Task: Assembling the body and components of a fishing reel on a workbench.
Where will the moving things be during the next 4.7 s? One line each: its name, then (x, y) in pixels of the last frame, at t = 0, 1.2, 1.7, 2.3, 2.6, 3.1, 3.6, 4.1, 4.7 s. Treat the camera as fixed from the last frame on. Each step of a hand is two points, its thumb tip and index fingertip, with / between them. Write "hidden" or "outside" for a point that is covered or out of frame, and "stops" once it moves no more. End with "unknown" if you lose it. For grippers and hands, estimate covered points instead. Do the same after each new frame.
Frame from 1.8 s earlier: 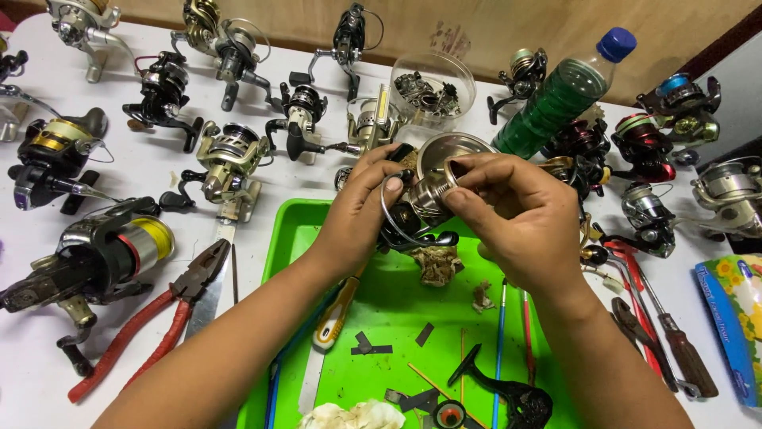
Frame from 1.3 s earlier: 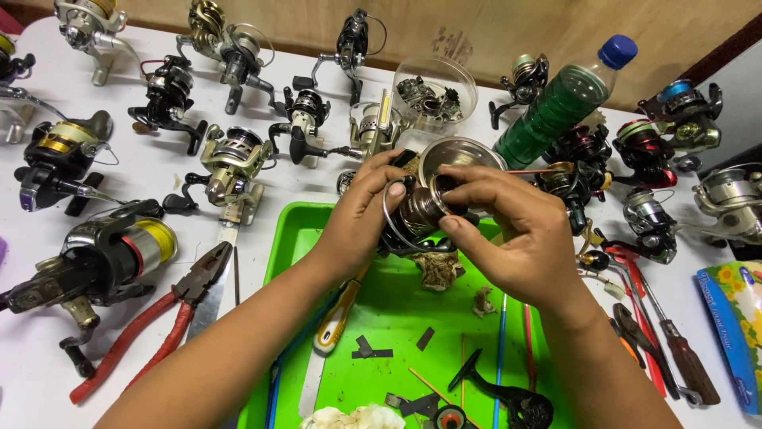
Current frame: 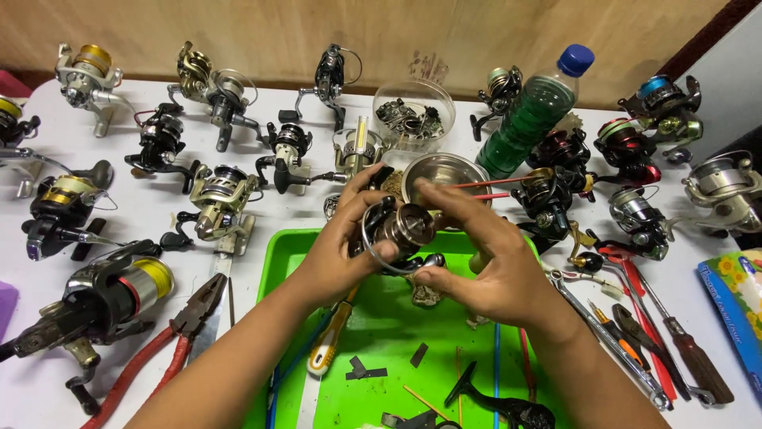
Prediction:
dark spinning reel with bronze spool: (393, 230) (389, 232) (392, 232) (389, 216) (382, 217) (384, 215) (387, 220) (388, 222) (397, 235)
round black drag knob with orange center: outside outside outside outside outside outside outside outside (477, 260)
left hand: (394, 246)/(401, 208) (405, 259)/(403, 200) (404, 267)/(405, 201) (373, 214)/(378, 196) (355, 200)/(383, 197) (331, 190)/(377, 188) (348, 202)/(374, 180) (347, 206)/(374, 189) (408, 278)/(402, 209)
right hand: (418, 276)/(425, 191) (416, 278)/(435, 174) (425, 278)/(454, 183) (449, 390)/(440, 346) outside/(435, 410) outside outside/(432, 426) outside (492, 273)/(499, 253)

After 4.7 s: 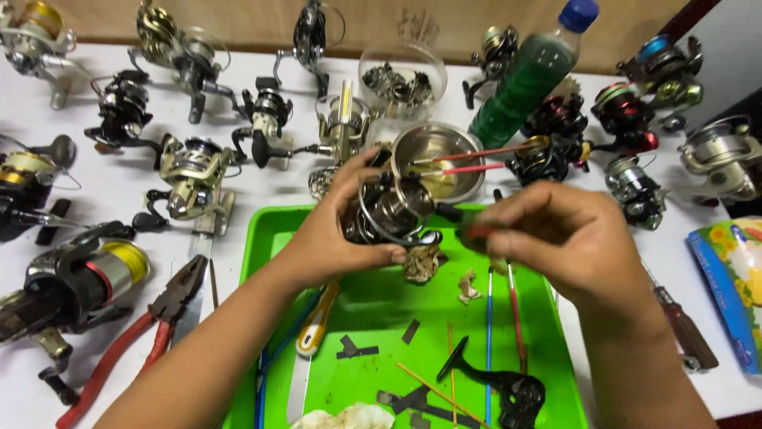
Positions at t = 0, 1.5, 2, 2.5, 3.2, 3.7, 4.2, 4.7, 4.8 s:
dark spinning reel with bronze spool: (388, 210) (394, 233) (397, 226) (408, 236) (407, 238) (407, 237) stops
round black drag knob with orange center: (474, 235) (436, 223) (442, 221) (451, 233) (455, 237) (453, 234) (453, 233) (446, 229) (448, 229)
left hand: (400, 255)/(393, 182) (410, 276)/(408, 193) (402, 257)/(402, 188) (405, 260)/(413, 198) (407, 261)/(413, 203) (407, 258)/(414, 203) (407, 260)/(413, 201) stops
right hand: (490, 248)/(497, 227) (452, 230)/(437, 220) (458, 232)/(446, 212) (463, 237)/(455, 221) (456, 254)/(454, 227) (462, 250)/(461, 221) (464, 249)/(459, 213) (462, 250)/(462, 208) (458, 246)/(458, 200)

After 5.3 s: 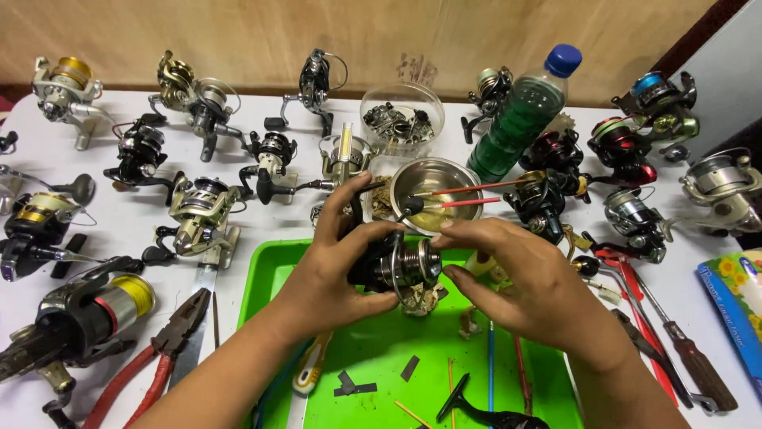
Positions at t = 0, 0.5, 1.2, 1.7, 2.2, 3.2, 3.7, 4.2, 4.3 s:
dark spinning reel with bronze spool: (396, 265) (399, 270) (392, 264) (390, 267) (387, 270) (398, 268) (387, 243) outside outside
round black drag knob with orange center: (433, 260) (437, 265) (429, 258) (433, 255) (426, 261) (426, 263) (427, 223) outside outside
left hand: (395, 290)/(401, 231) (398, 293)/(403, 237) (400, 288)/(394, 227) (388, 272)/(394, 229) (402, 301)/(394, 232) (404, 297)/(404, 240) (408, 322)/(408, 199) outside outside
right hand: (448, 279)/(443, 229) (443, 256)/(446, 212) (440, 285)/(444, 223) (448, 278)/(452, 231) (440, 287)/(440, 230) (437, 279)/(433, 244) (444, 244)/(433, 190) (183, 232)/(133, 144) (142, 311)/(62, 230)

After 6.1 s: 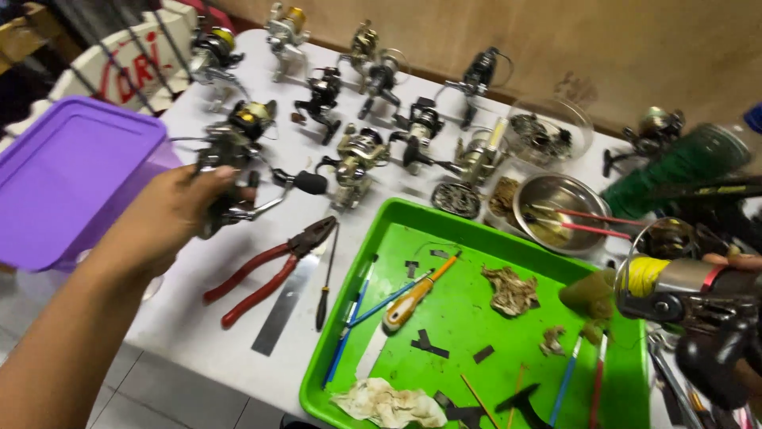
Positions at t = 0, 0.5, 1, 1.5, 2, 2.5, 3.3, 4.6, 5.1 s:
dark spinning reel with bronze spool: (226, 176) (208, 194) (195, 208) (189, 203) (204, 196) (249, 187) (272, 175) (235, 161) (227, 174)
large black reel with yellow line: hidden outside (510, 326) (480, 336) (494, 344) stops

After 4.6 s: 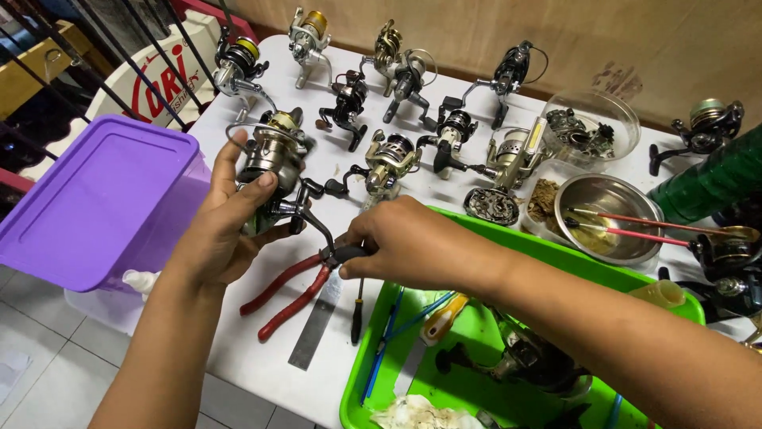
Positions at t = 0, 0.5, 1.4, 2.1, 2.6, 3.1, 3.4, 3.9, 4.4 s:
dark spinning reel with bronze spool: (272, 176) (263, 188) (263, 183) (259, 174) (259, 182) (265, 176) (261, 183) (276, 200) (264, 201)
red-handled pliers: (314, 268) (314, 268) (314, 268) (314, 268) (314, 268) (314, 268) (317, 273) (336, 287) (337, 287)
steel ruler: (326, 304) (326, 304) (326, 304) (326, 304) (326, 304) (326, 304) (326, 304) (355, 301) (356, 302)
thin file with black and yellow handle: (360, 296) (360, 296) (360, 296) (360, 296) (360, 296) (360, 296) (360, 296) (380, 269) (376, 275)
left hand: (272, 179)/(249, 133) (280, 202)/(253, 152) (264, 197)/(232, 146) (248, 194)/(240, 140) (257, 198)/(249, 152) (286, 198)/(248, 145) (282, 206)/(244, 151) (301, 217)/(266, 170) (272, 211)/(251, 174)
right hand: (344, 275)/(347, 262) (344, 265)/(353, 254) (458, 279)/(463, 247) outside/(683, 382) outside outside outside (735, 421)/(753, 403) (733, 418)/(754, 401)

